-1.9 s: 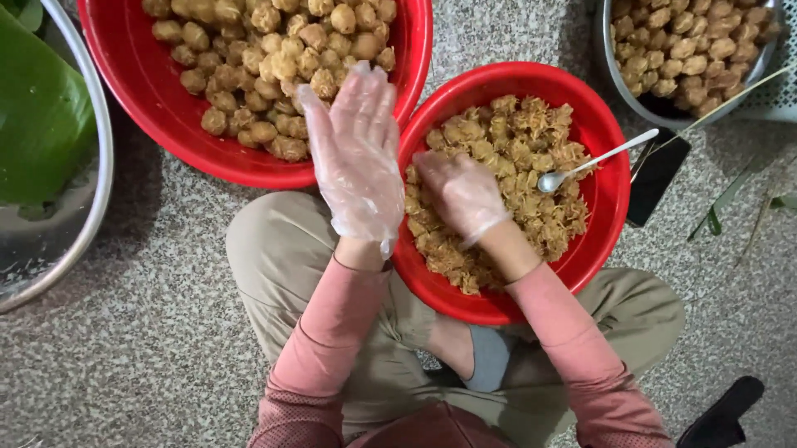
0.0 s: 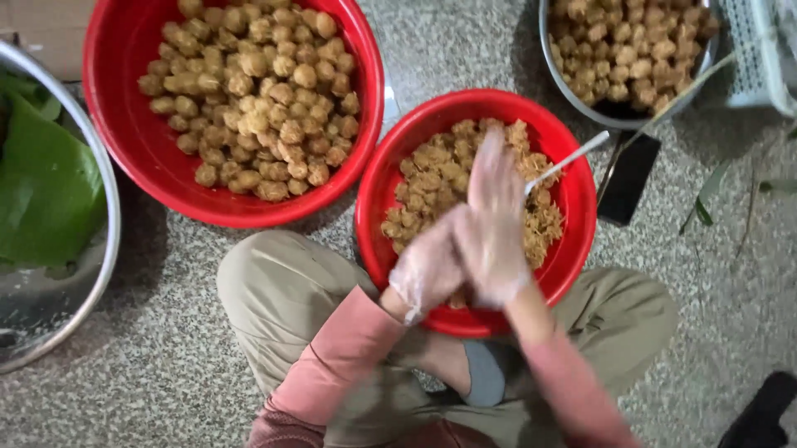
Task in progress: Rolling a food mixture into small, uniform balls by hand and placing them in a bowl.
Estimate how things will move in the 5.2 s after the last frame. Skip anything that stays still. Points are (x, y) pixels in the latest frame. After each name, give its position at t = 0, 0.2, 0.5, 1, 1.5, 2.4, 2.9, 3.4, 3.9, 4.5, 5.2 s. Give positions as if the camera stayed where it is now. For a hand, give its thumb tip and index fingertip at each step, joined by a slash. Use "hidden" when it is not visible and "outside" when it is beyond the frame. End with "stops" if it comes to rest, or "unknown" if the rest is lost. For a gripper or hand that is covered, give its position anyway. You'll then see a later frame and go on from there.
left hand: (471, 231)/(491, 209) (443, 280)/(455, 188) (306, 160)/(381, 128) (242, 157)/(308, 107) (341, 156)/(380, 136) (421, 237)/(435, 197) (496, 264)/(476, 227) (331, 166)/(388, 144) (286, 170)/(343, 127) (474, 234)/(512, 227) (486, 261)/(489, 232)
right hand: (454, 217)/(470, 155) (437, 242)/(452, 182) (424, 247)/(417, 219) (388, 235)/(385, 214) (420, 228)/(426, 199) (443, 236)/(460, 173) (452, 254)/(471, 162) (438, 258)/(435, 232) (468, 250)/(473, 212) (475, 267)/(475, 243) (436, 260)/(449, 203)

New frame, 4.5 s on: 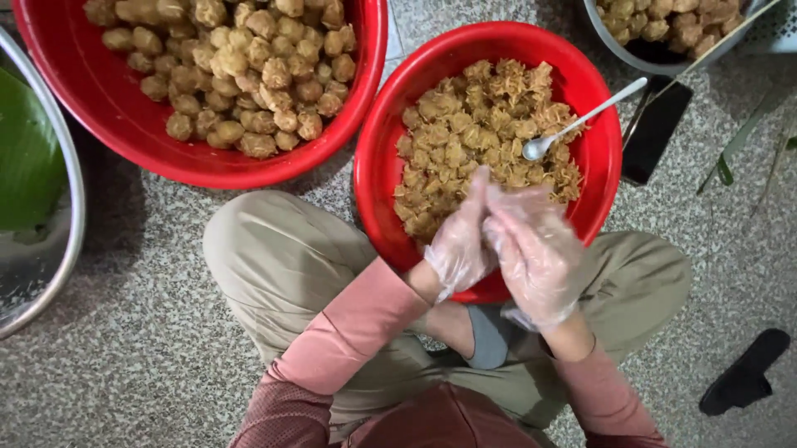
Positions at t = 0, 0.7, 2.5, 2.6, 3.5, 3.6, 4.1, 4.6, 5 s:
left hand: (487, 188)/(530, 179) (498, 218)/(501, 184) (363, 131)/(391, 93) (435, 135)/(467, 123) (462, 200)/(465, 169) (490, 221)/(482, 179) (271, 143)/(290, 78) (287, 149)/(299, 76) (297, 125)/(311, 66)
right hand: (489, 226)/(490, 199) (448, 222)/(466, 156) (482, 205)/(482, 189) (470, 209)/(479, 190) (472, 174)/(503, 117) (431, 257)/(440, 173) (461, 174)/(465, 138) (464, 193)/(457, 158) (471, 184)/(469, 160)

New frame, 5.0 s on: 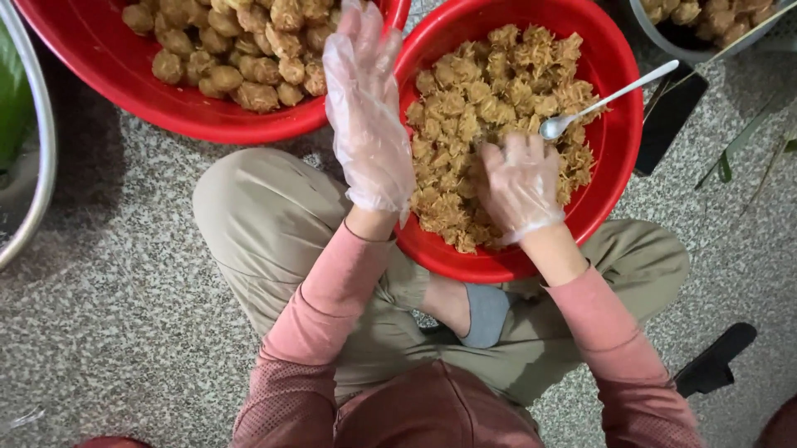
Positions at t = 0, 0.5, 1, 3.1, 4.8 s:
golden shredded food ball: hidden hidden (535, 183) (462, 50) hidden
left hand: (334, 77)/(352, 12) (546, 160)/(536, 143) (553, 203)/(540, 178) (336, 71)/(379, 33) (514, 166)/(547, 150)
right hand: (490, 164)/(489, 139) (534, 183)/(543, 164) (543, 190)/(554, 174) (485, 110)/(524, 4) (472, 239)/(504, 136)

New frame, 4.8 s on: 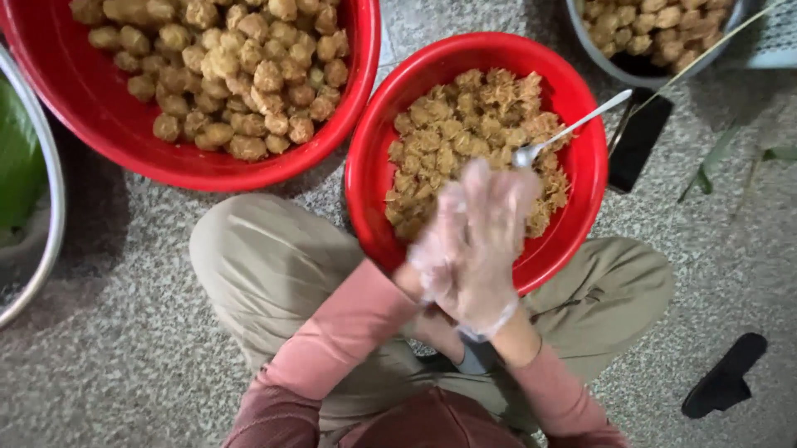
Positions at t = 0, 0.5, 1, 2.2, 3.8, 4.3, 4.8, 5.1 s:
golden shredded food ball: hidden hidden hidden (453, 210) (432, 93) hidden hidden hidden
left hand: (480, 197)/(514, 179) (350, 147)/(358, 140) (321, 204)/(296, 112) (432, 152)/(480, 156) (401, 171)/(409, 155) (374, 138)/(359, 116) (366, 131)/(359, 112) (359, 127)/(353, 109)
right hand: (435, 270)/(452, 175) (501, 175)/(504, 136) (457, 175)/(433, 124) (455, 205)/(458, 195) (454, 153)/(471, 72) (403, 192)/(389, 174) (401, 161)/(408, 152) (408, 169)/(391, 145)

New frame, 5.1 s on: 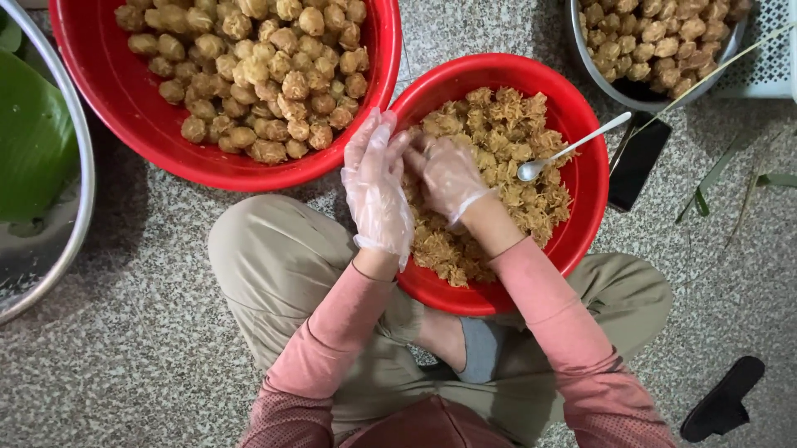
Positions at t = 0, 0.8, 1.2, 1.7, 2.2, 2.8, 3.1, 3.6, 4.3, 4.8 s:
golden shredded food ball: hidden (519, 229) hidden hidden hidden (316, 34) stops
left hand: (385, 124)/(378, 110) (479, 183)/(489, 176) (502, 229)/(500, 195) (467, 258)/(468, 202) (430, 158)/(470, 146) (354, 152)/(357, 96) (415, 132)/(436, 113) (514, 229)/(528, 204) (479, 211)/(503, 202) (407, 150)/(457, 122)
right hand: (421, 173)/(407, 150) (520, 251)/(523, 220) (506, 205)/(544, 147) (498, 221)/(517, 143) (455, 249)/(460, 206) (483, 205)/(485, 148) (492, 244)/(511, 212) (502, 216)/(513, 155) (481, 222)/(507, 149) (489, 219)/(486, 190)

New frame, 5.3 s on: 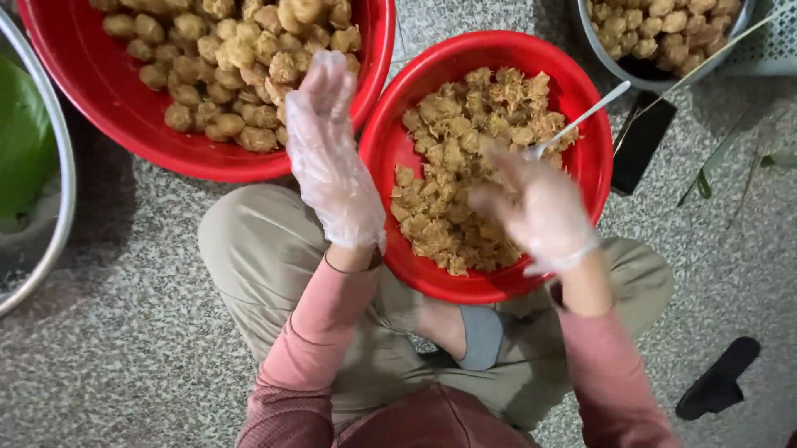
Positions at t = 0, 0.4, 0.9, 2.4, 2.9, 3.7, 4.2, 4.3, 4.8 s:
golden shredded food ball: hidden (507, 243) (543, 226) hidden hidden (172, 34) stops
left hand: (301, 125)/(319, 62) (341, 113)/(383, 78) (519, 205)/(523, 203) (475, 204)/(496, 192) (408, 148)/(442, 146) (440, 146)/(440, 153) (461, 183)/(492, 180) (431, 215)/(491, 178) (499, 238)/(497, 184)
right hand: (479, 195)/(480, 144) (492, 250)/(505, 232) (540, 233)/(545, 219) (517, 183)/(549, 116) (460, 229)/(460, 201) (471, 262)/(479, 236) (469, 239)/(491, 167) (442, 251)/(470, 174) (468, 226)/(489, 152)

